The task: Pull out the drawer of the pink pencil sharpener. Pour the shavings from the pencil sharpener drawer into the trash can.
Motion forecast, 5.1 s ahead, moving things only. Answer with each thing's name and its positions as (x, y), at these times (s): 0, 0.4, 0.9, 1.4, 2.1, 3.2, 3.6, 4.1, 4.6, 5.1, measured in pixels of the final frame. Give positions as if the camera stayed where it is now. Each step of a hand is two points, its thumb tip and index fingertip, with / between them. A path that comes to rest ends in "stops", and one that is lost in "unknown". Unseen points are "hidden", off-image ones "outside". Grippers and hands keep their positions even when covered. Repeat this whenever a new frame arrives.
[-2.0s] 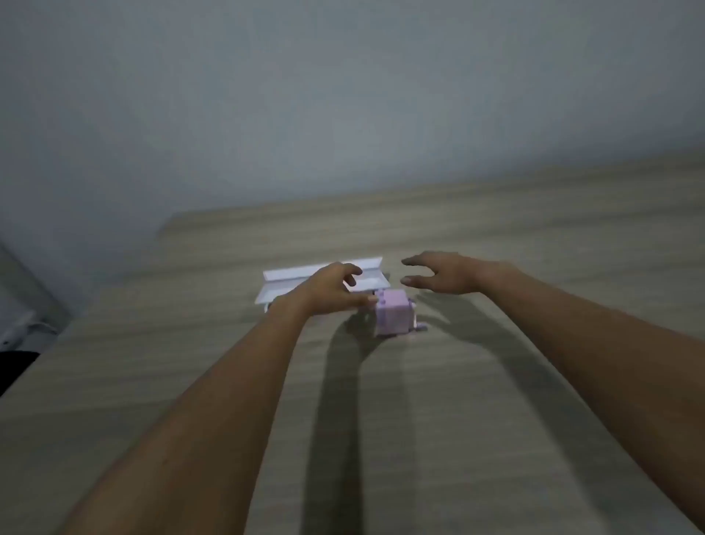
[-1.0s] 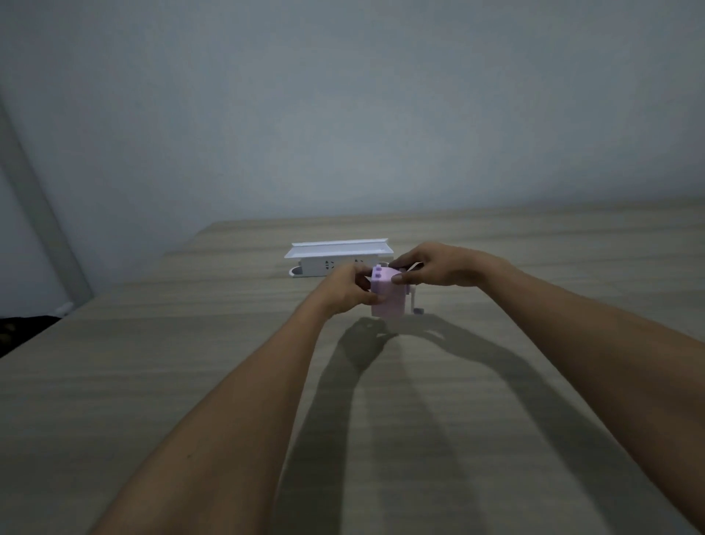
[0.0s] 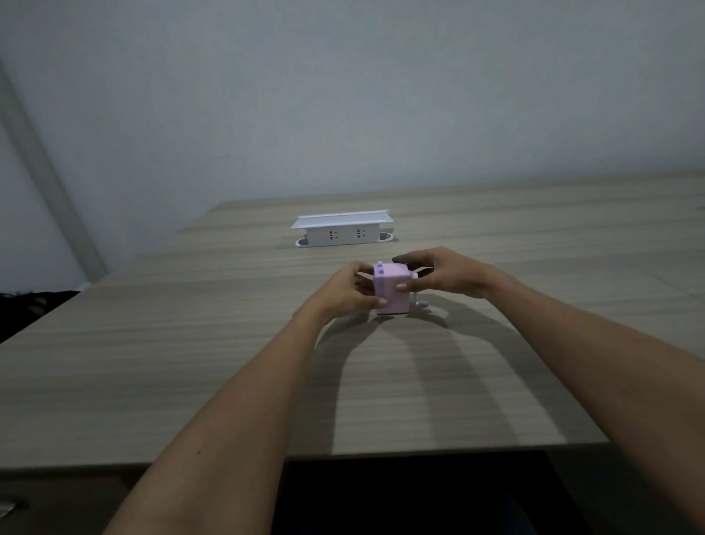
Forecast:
pink sharpener shavings drawer: hidden hidden (372, 299) (347, 297) (401, 233) outside outside outside outside outside
left hand: (383, 306)/(376, 275) (380, 307)/(371, 281) (373, 310)/(363, 278) (337, 309)/(326, 275) (390, 249)/(377, 210) outside outside outside outside outside
right hand: (402, 288)/(397, 263) (405, 292)/(396, 270) (404, 292)/(395, 271) (405, 293)/(399, 262) (418, 250)/(410, 230) outside outside outside outside outside

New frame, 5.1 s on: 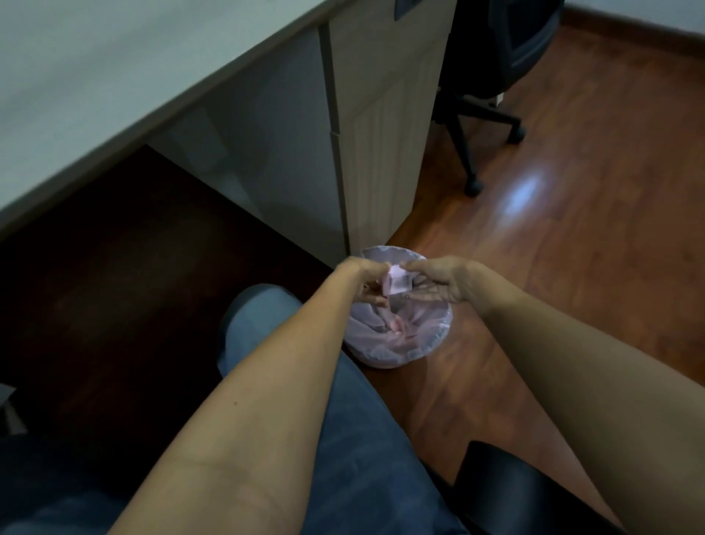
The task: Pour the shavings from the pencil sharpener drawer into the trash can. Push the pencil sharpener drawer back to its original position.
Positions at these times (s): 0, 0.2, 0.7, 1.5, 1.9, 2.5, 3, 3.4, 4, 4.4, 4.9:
pink sharpener shavings drawer: (398, 280) (397, 274) (389, 245) outside outside hidden hidden outside outside outside outside
left hand: (389, 272)/(389, 283) (392, 260)/(380, 270) (384, 255)/(373, 251) (359, 22)/outside outside unknown
right hand: (396, 266)/(402, 275) (397, 258)/(403, 268) (401, 249)/(399, 241) (405, 12)/outside outside unknown

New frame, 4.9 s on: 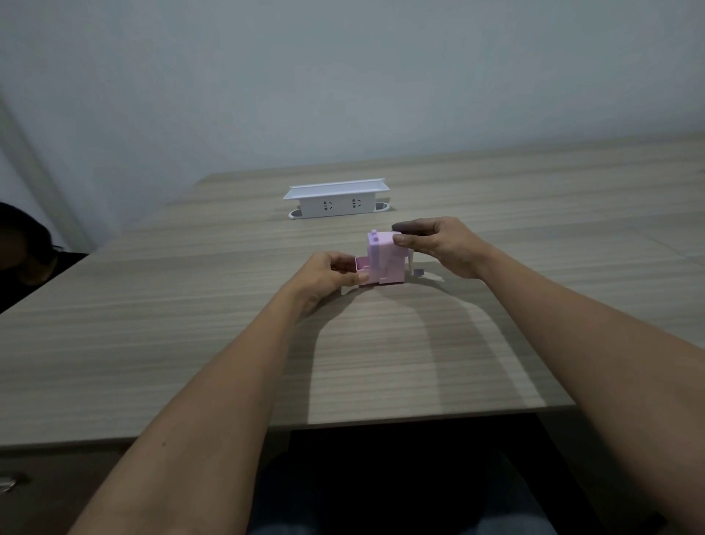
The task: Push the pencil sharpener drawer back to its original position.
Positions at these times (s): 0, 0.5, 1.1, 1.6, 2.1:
pink pencil sharpener: (388, 257) (386, 257) (385, 257) (393, 250) (400, 214)
left hand: (366, 280)/(363, 269) (381, 279)/(377, 267) (379, 267)/(375, 242) (386, 257)/(379, 235) (396, 219)/(388, 201)
right hand: (398, 241)/(394, 230) (396, 242)/(394, 230) (401, 264)/(395, 247) (408, 253)/(401, 238) (413, 217)/(409, 199)

